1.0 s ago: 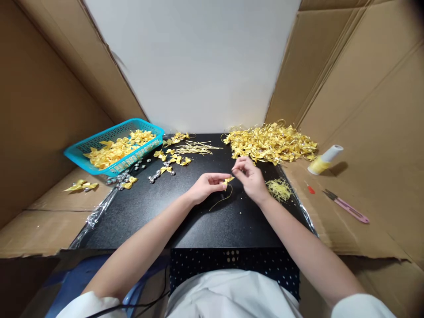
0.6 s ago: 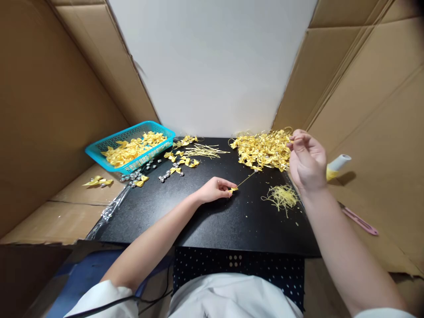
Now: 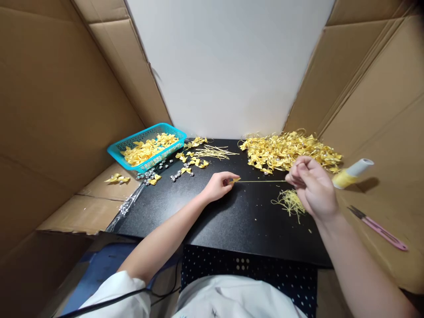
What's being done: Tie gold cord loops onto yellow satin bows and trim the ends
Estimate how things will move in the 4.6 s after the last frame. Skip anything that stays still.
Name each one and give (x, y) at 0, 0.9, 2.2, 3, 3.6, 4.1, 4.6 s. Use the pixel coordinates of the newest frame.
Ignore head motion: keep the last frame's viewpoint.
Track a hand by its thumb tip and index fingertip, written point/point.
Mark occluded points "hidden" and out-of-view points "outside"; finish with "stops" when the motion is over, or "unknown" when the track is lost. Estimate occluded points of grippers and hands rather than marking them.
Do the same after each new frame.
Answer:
needle with yellow thread: (264, 181) (290, 183) (248, 191) (242, 188) (241, 196) (243, 199) (244, 199)
left hand: (229, 186)/(240, 180) (238, 190)/(244, 181) (197, 173)/(195, 172) (236, 183)/(237, 181) (240, 185)/(234, 183) (238, 184)/(234, 183) (239, 184)/(238, 184)
right hand: (296, 164)/(296, 167) (355, 168)/(359, 163) (251, 169)/(252, 173) (246, 181)/(246, 180) (240, 182)/(239, 181) (237, 182)/(237, 180) (237, 182)/(236, 181)

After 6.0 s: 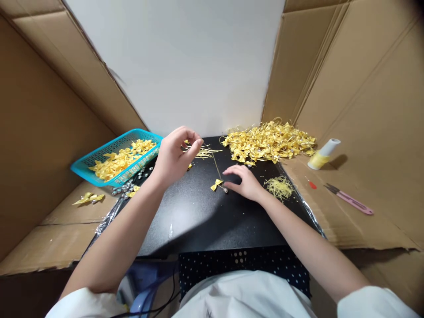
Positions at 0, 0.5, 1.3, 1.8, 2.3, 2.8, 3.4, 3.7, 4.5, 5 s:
yellow satin bow: (217, 185) (216, 187) (228, 176) stops
needle with yellow thread: (215, 163) (222, 164) (234, 148) (237, 178) (234, 193) (234, 193) (233, 191) hidden hidden hidden
small silver bell: (225, 190) (220, 192) (225, 186) (227, 183) (227, 184) (227, 184) (227, 184) (227, 182) (223, 180) hidden
left hand: (200, 142)/(200, 146) (213, 173)/(215, 169) (226, 178)/(223, 178) (227, 178)/(225, 177) (228, 179)/(224, 178) (228, 179)/(221, 180) (226, 180)/(222, 181) stops
right hand: (223, 184)/(223, 177) (216, 148)/(215, 151) (236, 113)/(234, 122) (238, 151)/(244, 162) (230, 178)/(235, 186) (229, 180)/(234, 187) (227, 180)/(232, 188) (226, 180)/(231, 189) (225, 180)/(227, 189) (224, 180)/(225, 188)

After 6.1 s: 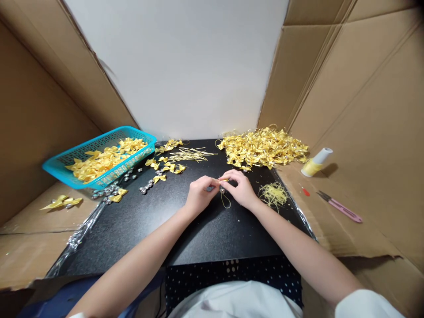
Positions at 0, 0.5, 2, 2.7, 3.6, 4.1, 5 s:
yellow satin bow: (224, 180) (223, 186) (230, 196) (220, 188) (225, 190) (224, 193) (221, 195)
needle with yellow thread: (225, 200) (225, 165) (240, 167) (228, 194) (239, 178) (227, 173) (225, 182)
left hand: (217, 184)/(218, 188) (217, 188)/(217, 193) (228, 195)/(227, 196) (227, 192)/(226, 184) (224, 189)/(226, 185) (221, 188)/(221, 191) (223, 186)/(220, 185)
right hand: (221, 181)/(220, 181) (227, 136)/(229, 141) (248, 133)/(253, 132) (225, 186)/(222, 188) (245, 147)/(247, 151) (224, 156)/(224, 155) (220, 188)/(235, 197)

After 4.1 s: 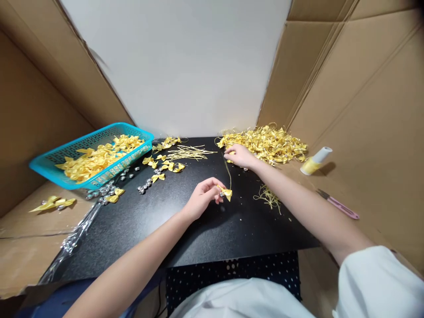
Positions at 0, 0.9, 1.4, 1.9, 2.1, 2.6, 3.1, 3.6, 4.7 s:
yellow satin bow: (227, 193) (223, 195) (223, 192) (221, 193) (221, 191) (199, 176) (182, 165) (192, 180) hidden
needle with yellow thread: (229, 172) (228, 180) (229, 176) (229, 170) (229, 170) (223, 168) (216, 165) (220, 171) (210, 183)
left hand: (224, 188)/(223, 190) (226, 185)/(222, 184) (225, 188)/(225, 191) (224, 188)/(222, 194) (224, 187)/(222, 195) (200, 171)/(200, 174) (184, 161)/(183, 162) (196, 182)/(196, 183) (211, 237)/(221, 214)
right hand: (225, 155)/(226, 154) (222, 188)/(237, 197) (224, 191)/(238, 199) (226, 192)/(241, 198) (226, 191)/(243, 198) (236, 174)/(249, 183) (243, 171)/(255, 177) (243, 165)/(249, 172) (212, 182)/(212, 184)

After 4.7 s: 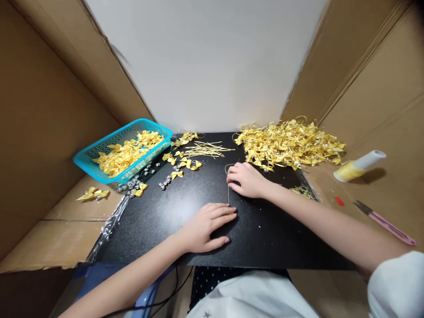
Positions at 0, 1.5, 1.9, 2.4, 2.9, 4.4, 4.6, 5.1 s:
needle with yellow thread: (228, 185) (225, 172) stops
short gold cord: hidden (228, 179) (225, 189) (229, 196) (236, 198) stops
left hand: (227, 240)/(238, 217) (219, 169)/(221, 183) (226, 177)/(228, 178) (233, 184)/(235, 182) (235, 187)/(233, 192) stops
right hand: (228, 182)/(229, 184) (238, 181)/(233, 182) (230, 188)/(235, 187) (235, 187)/(237, 186) (237, 184)/(243, 183) (239, 185)/(237, 190) stops

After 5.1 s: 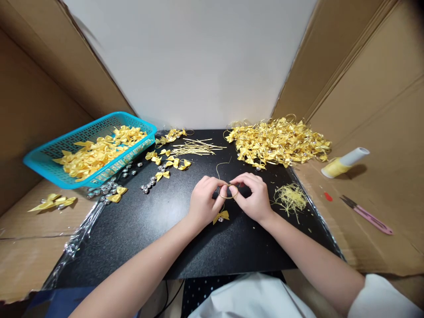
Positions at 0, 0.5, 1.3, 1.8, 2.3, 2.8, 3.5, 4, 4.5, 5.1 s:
yellow satin bow: (221, 216) (221, 216) (221, 216) (223, 210) (227, 202) (228, 202) (227, 202) (226, 203) (226, 202) (224, 206)
short gold cord: (227, 198) (229, 198) (228, 211) (227, 219) (231, 212) (231, 210) (233, 212) (232, 216) (230, 215) (228, 202)
left hand: (226, 187)/(228, 191) (227, 190)/(226, 192) (216, 220)/(212, 213) (224, 215)/(223, 214) (232, 208)/(224, 207) (227, 207)/(230, 204) (225, 208)/(222, 192) (230, 209)/(225, 208) (230, 208)/(225, 210) (228, 210)/(222, 216)
right hand: (231, 187)/(231, 189) (233, 188)/(233, 193) (232, 216)/(230, 219) (231, 211)/(231, 217) (232, 204)/(233, 210) (232, 205)/(234, 210) (232, 204)/(233, 211) (232, 205)/(233, 210) (231, 204)/(232, 211) (231, 201)/(230, 204)

